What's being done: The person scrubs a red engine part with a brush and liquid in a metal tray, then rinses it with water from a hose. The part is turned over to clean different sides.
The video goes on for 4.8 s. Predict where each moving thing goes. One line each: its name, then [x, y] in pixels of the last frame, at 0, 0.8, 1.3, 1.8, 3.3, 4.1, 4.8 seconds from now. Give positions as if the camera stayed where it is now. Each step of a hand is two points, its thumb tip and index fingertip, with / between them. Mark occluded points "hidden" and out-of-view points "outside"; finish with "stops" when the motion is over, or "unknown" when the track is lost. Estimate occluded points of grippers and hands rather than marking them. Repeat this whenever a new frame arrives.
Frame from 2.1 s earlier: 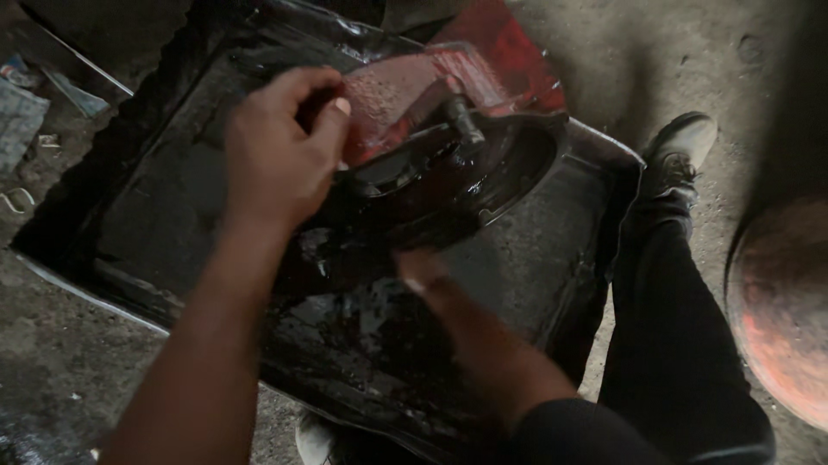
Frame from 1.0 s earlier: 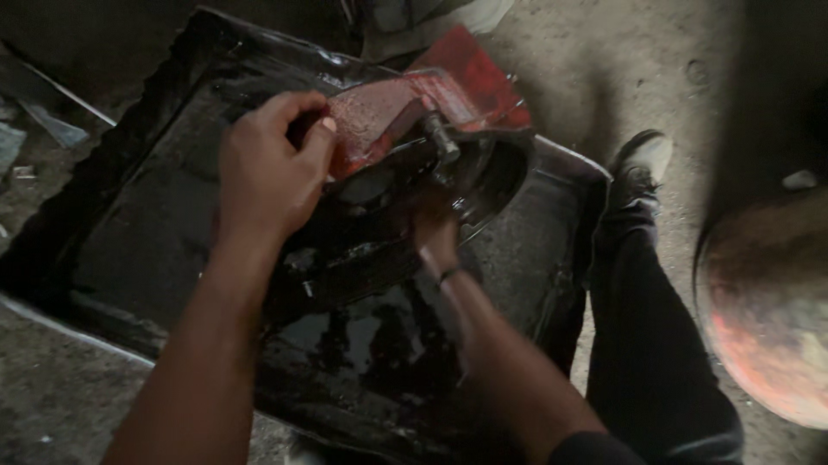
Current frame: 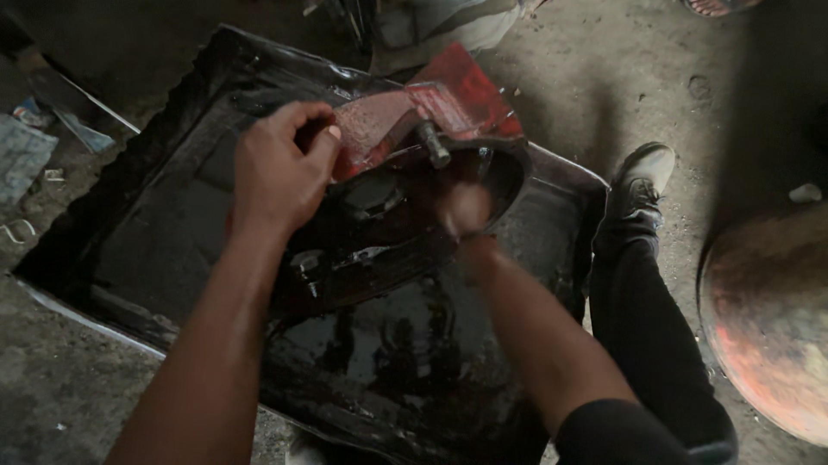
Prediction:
red metal engine housing: [386, 183] [384, 185] [383, 182] [390, 179] [390, 183] [373, 204] [356, 211]
dark wet scrubbing rag: hidden hidden [424, 240] [407, 314] [310, 257] [417, 324] [416, 343]
left hand: [334, 129]/[327, 112] [339, 132]/[332, 114] [339, 129]/[331, 112] [337, 127]/[333, 110] [336, 138]/[329, 116] [335, 141]/[329, 123] [331, 148]/[327, 129]
right hand: [441, 196]/[450, 179] [423, 202]/[429, 185] [431, 244]/[437, 229] [410, 325]/[402, 303] [321, 218]/[311, 221] [426, 350]/[426, 346] [418, 357]/[418, 344]

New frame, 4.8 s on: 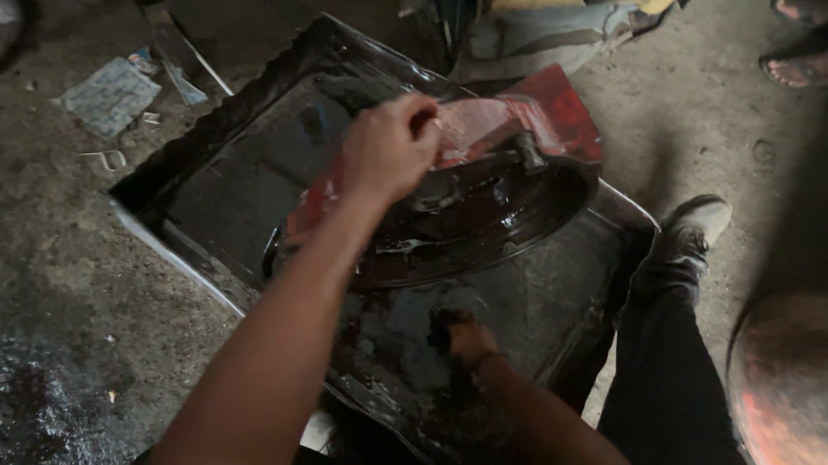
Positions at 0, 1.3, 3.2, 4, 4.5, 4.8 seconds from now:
red metal engine housing: [442, 183] [399, 209] [480, 156] [487, 149] [485, 151] [477, 157]
left hand: [437, 121]/[434, 105] [414, 122]/[381, 111] [472, 97]/[447, 101] [481, 92]/[458, 96] [471, 90]/[453, 95] [474, 87]/[452, 90]
right hand: [444, 342]/[445, 332] [398, 317]/[400, 293] [531, 242]/[522, 225] [519, 240]/[514, 218] [366, 265]/[358, 255] [386, 202]/[372, 193]

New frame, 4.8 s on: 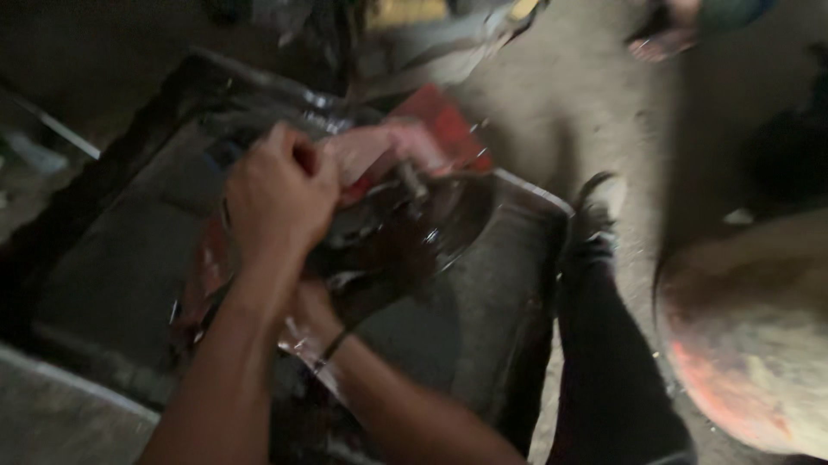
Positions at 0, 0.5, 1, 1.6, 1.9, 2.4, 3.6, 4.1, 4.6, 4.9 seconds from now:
red metal engine housing: [352, 217] [373, 212] [360, 220] [394, 198] [373, 204] [366, 205] [376, 198] [370, 197] stops
left hand: [327, 148]/[307, 154] [330, 152]/[309, 151] [329, 151]/[309, 152] [332, 147]/[313, 148] [332, 144]/[314, 144] [326, 139]/[306, 142] [340, 142]/[319, 145] stops
right hand: [290, 262]/[273, 256] [343, 205]/[327, 189] [470, 184]/[474, 181] [359, 171]/[343, 167] [399, 167]/[387, 159] [414, 191]/[421, 162] [471, 217]/[482, 201] [403, 284]/[397, 267] [404, 269]/[402, 253] [364, 310]/[362, 296]

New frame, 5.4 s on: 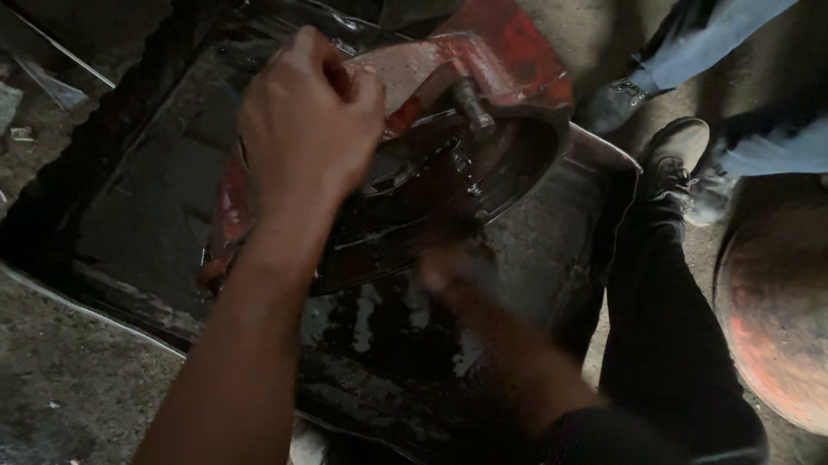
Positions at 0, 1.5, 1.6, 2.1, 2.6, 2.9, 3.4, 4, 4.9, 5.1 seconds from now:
red metal engine housing: [395, 149] [411, 159] [411, 159] [408, 160] [403, 154] [396, 146] [398, 151] [388, 150] stops
dark wet scrubbing rag: hidden [422, 292] [420, 296] [427, 300] hidden hidden hidden hidden hidden [432, 176]
left hand: [363, 70]/[337, 79] [373, 63]/[350, 71] [372, 66]/[349, 74] [363, 62]/[344, 70] [351, 66]/[330, 74] [358, 69]/[334, 75] [351, 74]/[328, 84] [345, 70]/[322, 80] [355, 54]/[329, 73] [357, 58]/[327, 75]
right hand: [415, 270]/[416, 256] [425, 319]/[424, 299] [429, 313]/[429, 296] [435, 306]/[436, 296] [532, 116]/[522, 103] [432, 125]/[411, 126] [265, 221]/[263, 205] [258, 259]/[260, 251] [433, 160]/[448, 142] [429, 174]/[438, 166]

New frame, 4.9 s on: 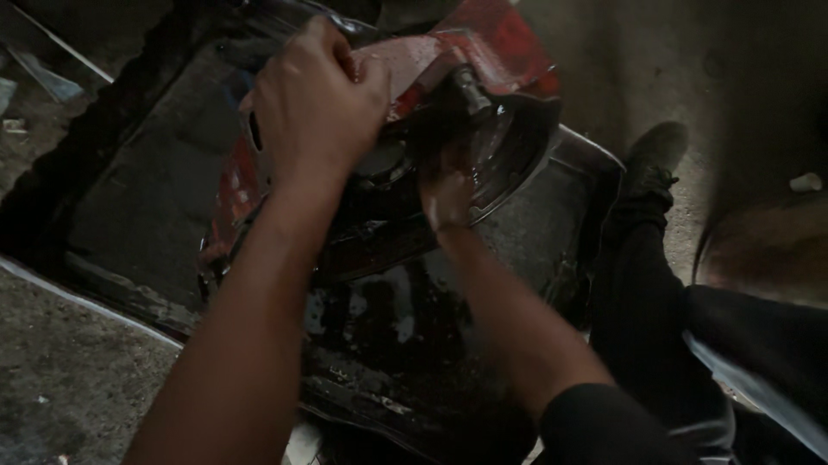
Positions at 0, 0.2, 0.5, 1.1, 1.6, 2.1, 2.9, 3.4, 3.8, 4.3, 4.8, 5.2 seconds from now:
red metal engine housing: [395, 139] [395, 138] [396, 142] [393, 152] [325, 213] [340, 198] [374, 193] [372, 184] [366, 175] [353, 199] [346, 198] [340, 195]
dark wet scrubbing rag: hidden [427, 175] [398, 242] [408, 317] stops
left hand: [364, 55]/[339, 72] [365, 58]/[338, 73] [369, 61]/[343, 73] [357, 59]/[331, 61] [331, 104]/[292, 103] [371, 131]/[310, 107] [346, 98]/[321, 114] [348, 88]/[306, 104] [338, 101]/[278, 128] [322, 105]/[275, 147] [309, 105]/[346, 137] [299, 97]/[333, 123]
right hand: [428, 160]/[442, 143] [425, 172]/[434, 165] [390, 248]/[394, 235] [403, 253]/[406, 239] [441, 119]/[403, 150] [432, 73]/[412, 113] [447, 93]/[426, 99] [448, 88]/[423, 107] [439, 72]/[422, 96] [451, 60]/[419, 83] [421, 72]/[432, 83] [403, 83]/[426, 76]

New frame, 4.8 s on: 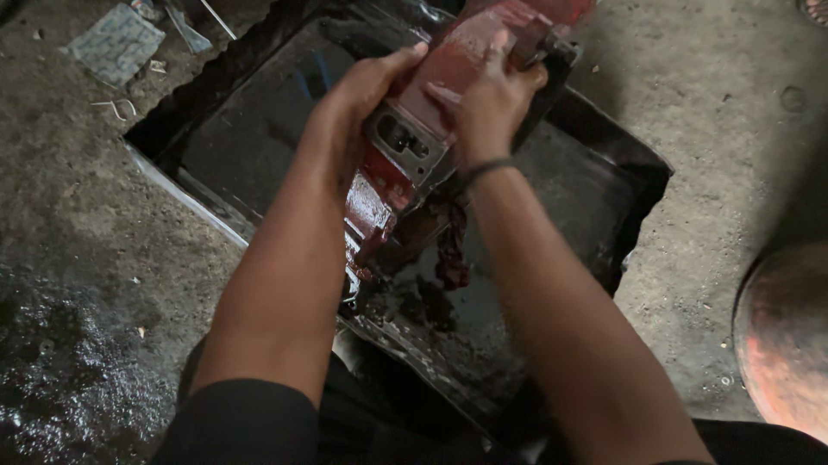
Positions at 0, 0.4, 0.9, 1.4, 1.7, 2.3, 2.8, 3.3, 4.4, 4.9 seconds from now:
red metal engine housing: [427, 129] [421, 129] [461, 155] [506, 161] [490, 146] [489, 145] [465, 121] [460, 111] [440, 113] [433, 119]
dark wet scrubbing rag: [452, 256] [452, 256] [452, 256] [452, 256] [452, 256] [452, 256] [452, 256] [452, 256] [452, 256] [542, 206]
left hand: [421, 47]/[438, 80] [413, 42]/[430, 70] [425, 90]/[432, 130] [472, 125]/[453, 154] [464, 111]/[464, 139] [426, 112]/[452, 109] [412, 123]/[439, 117] [426, 149]/[437, 152] [388, 78]/[407, 78] [377, 89]/[394, 97]
right hand: [506, 36]/[512, 51] [489, 46]/[507, 46] [490, 53]/[494, 39] [528, 77]/[549, 72] [538, 97]/[592, 90] [536, 100]/[555, 129] [523, 71]/[549, 93] [530, 67]/[557, 84] [533, 198]/[540, 171] [544, 199]/[537, 199]

